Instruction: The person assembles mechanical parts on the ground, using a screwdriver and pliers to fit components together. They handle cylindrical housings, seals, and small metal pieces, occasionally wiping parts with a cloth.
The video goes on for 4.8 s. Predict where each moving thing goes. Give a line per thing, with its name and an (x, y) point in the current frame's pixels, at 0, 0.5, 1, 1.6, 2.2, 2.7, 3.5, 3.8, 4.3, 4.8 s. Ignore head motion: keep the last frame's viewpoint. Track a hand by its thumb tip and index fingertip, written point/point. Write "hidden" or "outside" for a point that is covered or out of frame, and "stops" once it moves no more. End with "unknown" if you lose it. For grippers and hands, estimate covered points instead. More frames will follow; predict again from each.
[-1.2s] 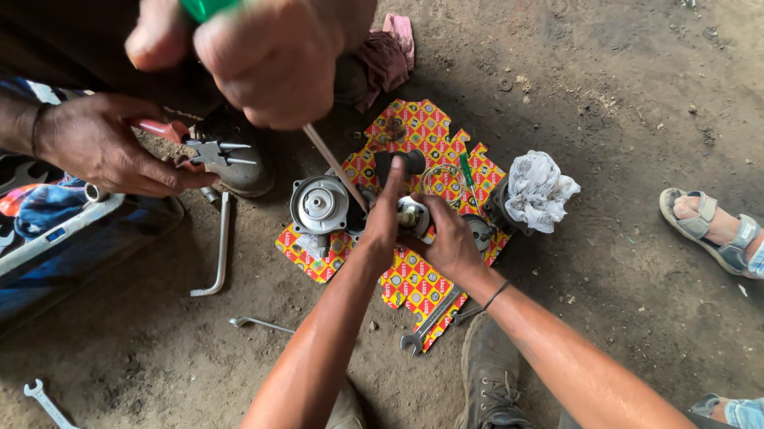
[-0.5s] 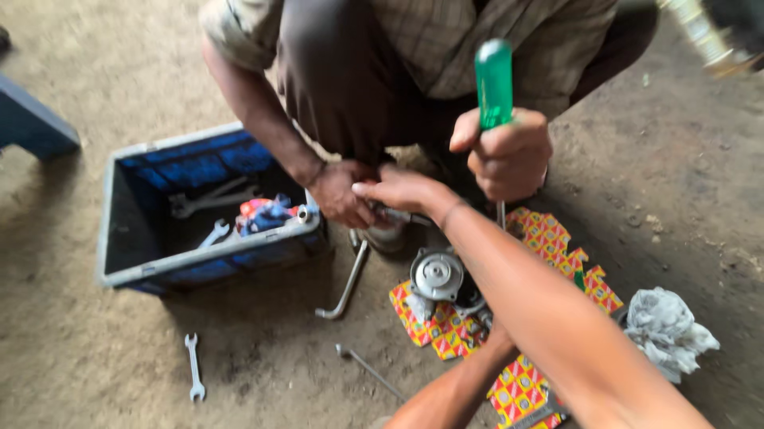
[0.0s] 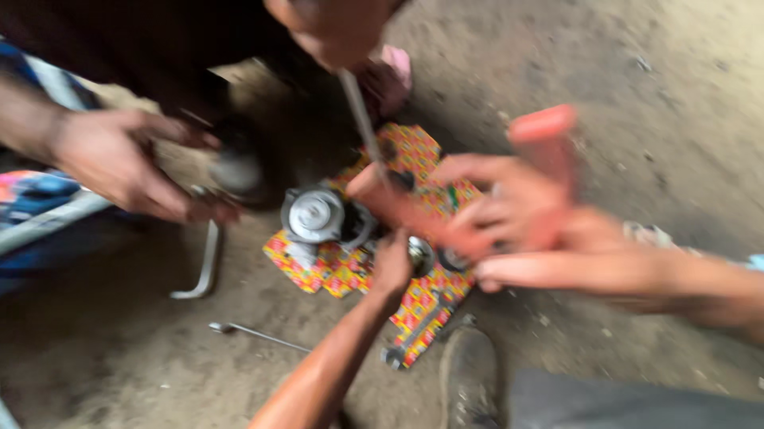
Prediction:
red-handled circlip pliers: (501, 214) (562, 252) (511, 260) (497, 269) (469, 250) (461, 249) (454, 251) stops
round metal part with brass center fitting: (417, 255) (439, 270) (424, 276) (412, 278) stops
left hand: (413, 237)/(423, 246) (426, 240)/(436, 247) (428, 285)/(425, 257) (417, 291)/(400, 257) (413, 287)/(393, 272) stops
right hand: (494, 272)/(446, 193) (642, 270)/(564, 179) (533, 246)/(515, 201) (509, 257)/(502, 213) (487, 228)/(483, 212) (470, 226)/(467, 210) (455, 232)/(457, 210) (464, 228)/(464, 210) (464, 228)/(464, 211) (455, 235)/(457, 211)

